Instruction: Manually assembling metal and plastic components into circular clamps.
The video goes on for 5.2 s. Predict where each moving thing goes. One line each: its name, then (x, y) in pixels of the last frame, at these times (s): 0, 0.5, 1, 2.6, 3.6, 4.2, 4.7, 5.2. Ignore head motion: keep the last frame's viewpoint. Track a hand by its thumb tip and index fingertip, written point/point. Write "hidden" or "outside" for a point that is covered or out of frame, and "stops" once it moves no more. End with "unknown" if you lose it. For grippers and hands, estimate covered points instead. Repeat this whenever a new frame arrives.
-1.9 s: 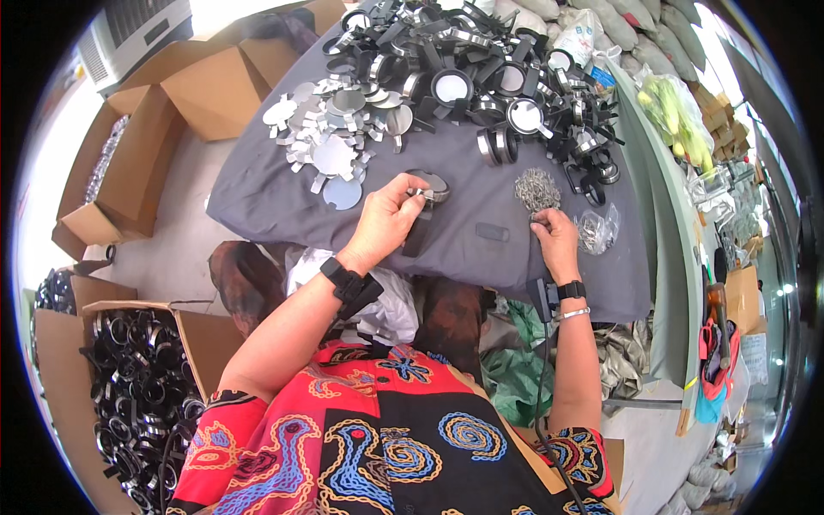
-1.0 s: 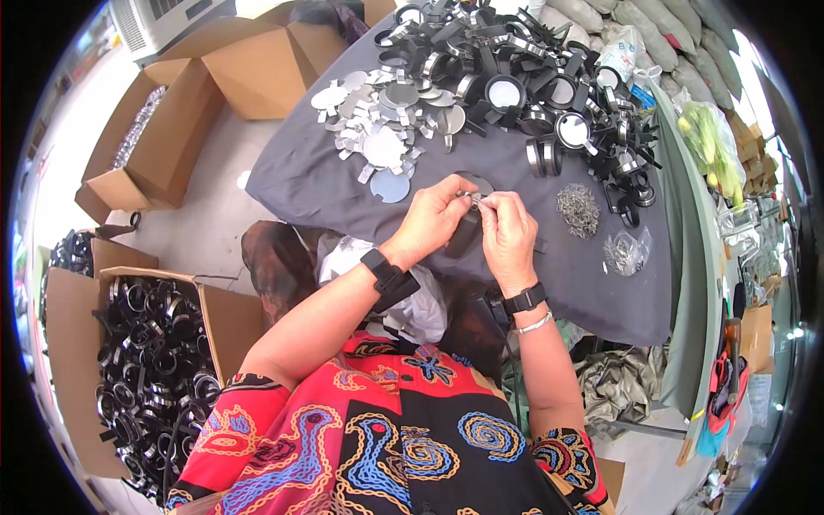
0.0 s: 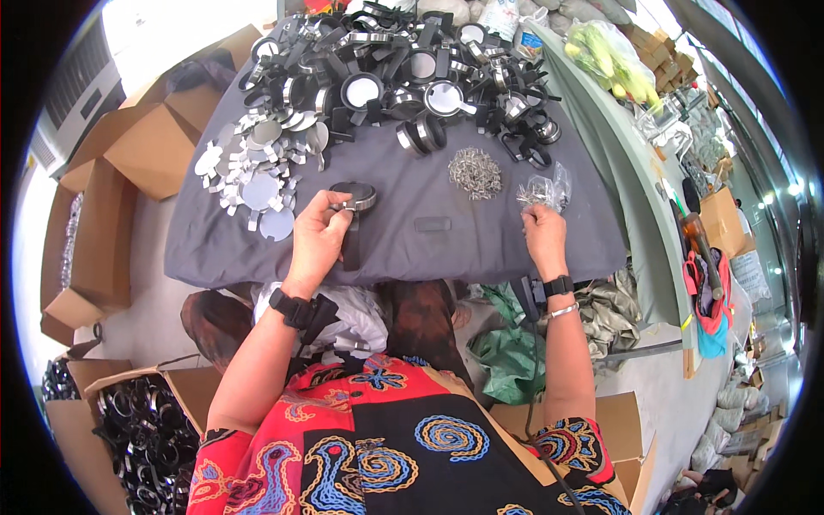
thin metal pin: hidden hidden (418, 204) (367, 201) (361, 205) (360, 203) hidden hidden
right hand: (524, 213)/(525, 214) (531, 210)/(528, 211) (438, 221)/(424, 203) (378, 202)/(377, 201) (366, 210)/(366, 215) (361, 208)/(361, 213) (363, 226)/(375, 209) (442, 228)/(438, 213)

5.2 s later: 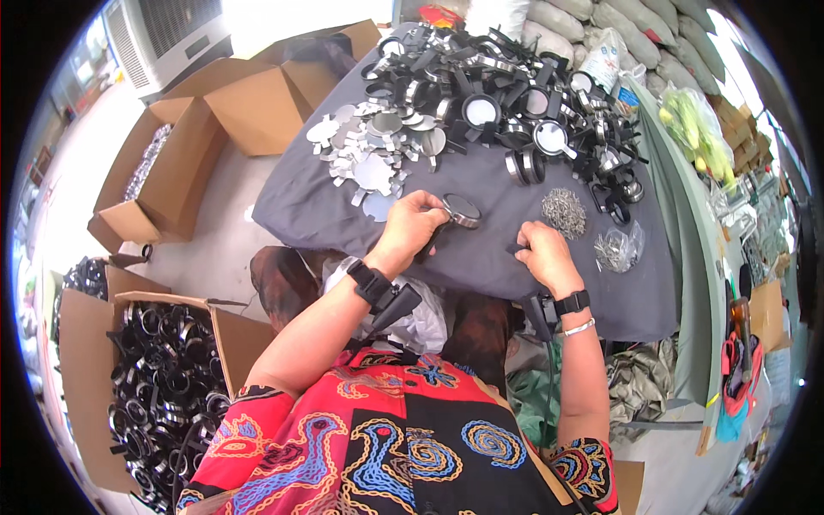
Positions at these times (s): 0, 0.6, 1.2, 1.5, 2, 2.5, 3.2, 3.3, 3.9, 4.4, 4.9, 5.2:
black and steel ring clamp with lid: (458, 211) (456, 217) (455, 219) (455, 224) (529, 27) (554, 46) (574, 74) (576, 78) (587, 94) (607, 103) (608, 113) (577, 87)
small flat black tool: (518, 246) (472, 221) (458, 199) (508, 218) (520, 250) stops
left hand: (444, 211)/(439, 208) (447, 217)/(445, 221) (445, 229)/(433, 219) (431, 219)/(423, 217) (527, 37)/(505, 32) (453, 234)/(450, 233) (447, 245)/(444, 245) (447, 246)/(446, 245) (447, 246)/(446, 244) (444, 245)/(444, 242) (450, 243)/(447, 242) (455, 238)/(454, 237)
right hand: (523, 254)/(523, 240) (463, 231)/(469, 219) (446, 217)/(448, 210) (493, 218)/(500, 220) (508, 250)/(516, 251) (515, 244)/(530, 230) (520, 59)/(523, 56) (524, 66)/(531, 71) (580, 99)/(590, 106) (569, 96)/(580, 106) (576, 106)/(588, 111) (583, 84)/(584, 83)

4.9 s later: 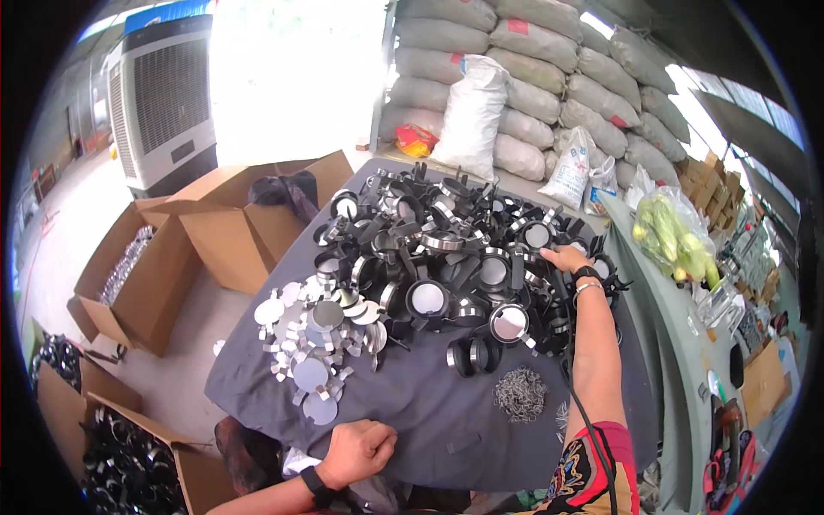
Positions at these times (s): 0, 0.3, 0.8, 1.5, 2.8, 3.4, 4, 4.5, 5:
black and steel ring clamp with lid: (575, 248) (536, 243) hidden hidden hidden hidden hidden hidden hidden
black smartphone: hidden hidden hidden hidden hidden (705, 389) (724, 347) (697, 336) (663, 352)

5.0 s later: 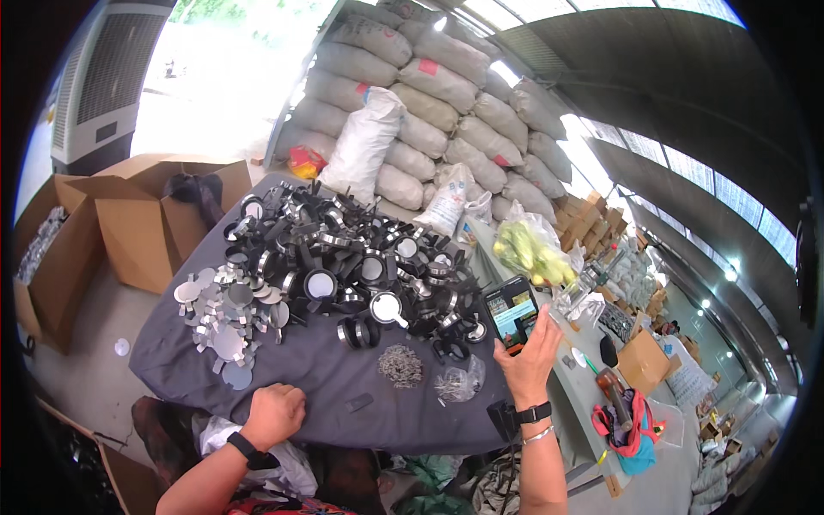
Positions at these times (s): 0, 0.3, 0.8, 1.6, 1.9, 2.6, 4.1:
black smartphone: (514, 314) (488, 322) (424, 340) (344, 378) (328, 385) (274, 415) (262, 439)
left hand: (300, 404)/(298, 403) (300, 404)/(298, 403) (302, 403)/(299, 404) (296, 384)/(296, 394) (284, 371)/(296, 390) (235, 376)/(278, 379) (216, 394)/(270, 398)
right hand: (504, 343)/(546, 305) (479, 350)/(521, 310) (423, 369)/(458, 327) (347, 407)/(374, 360) (329, 413)/(355, 368) (268, 436)/(301, 387) (295, 455)/(304, 422)

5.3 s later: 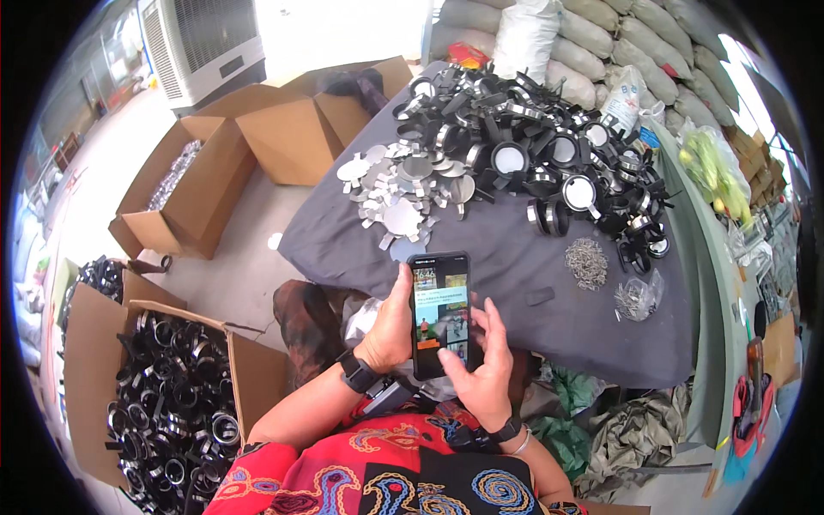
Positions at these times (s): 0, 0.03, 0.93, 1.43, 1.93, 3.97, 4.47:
black smartphone: (440, 315) (444, 314) (688, 343) hidden hidden (671, 344) (671, 344)
round metal lid with tab: hidden hidden hidden hidden hidden (495, 222) (491, 245)
left hand: (405, 262)/(463, 275) (406, 260)/(464, 273) (385, 247)/(414, 256) (191, 332)/(194, 329) (199, 385)/(197, 387) (467, 284)/(465, 244) (482, 288)/(473, 237)
right hand: (445, 352)/(489, 302) (442, 354)/(490, 301) (668, 359)/(696, 349) unknown

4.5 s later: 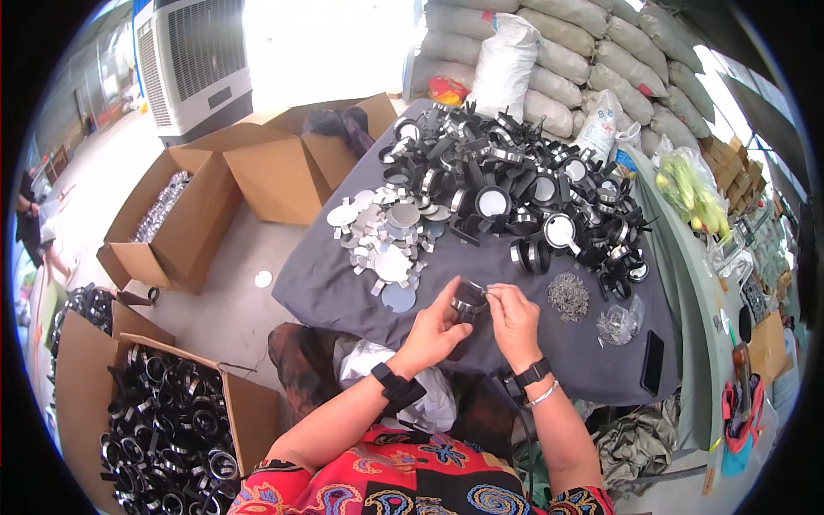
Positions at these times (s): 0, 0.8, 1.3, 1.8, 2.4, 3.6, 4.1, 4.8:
round metal lid with tab: (475, 287) (465, 293) stops
small metal spring: hidden hidden hidden (574, 316) hidden (478, 320) (486, 318) (484, 309)
left hand: (468, 328)/(457, 280) (466, 323)/(471, 298) (451, 314)/(458, 305) (456, 308)/(463, 300) (466, 311)/(469, 301) (462, 310)/(468, 301) stops
right hand: (491, 298)/(494, 296) (474, 315)/(475, 311) (539, 314)/(541, 310) (573, 321)/(577, 316) (585, 321)/(587, 322) (480, 320)/(484, 319) (491, 315)/(496, 319) (490, 324)/(491, 323)

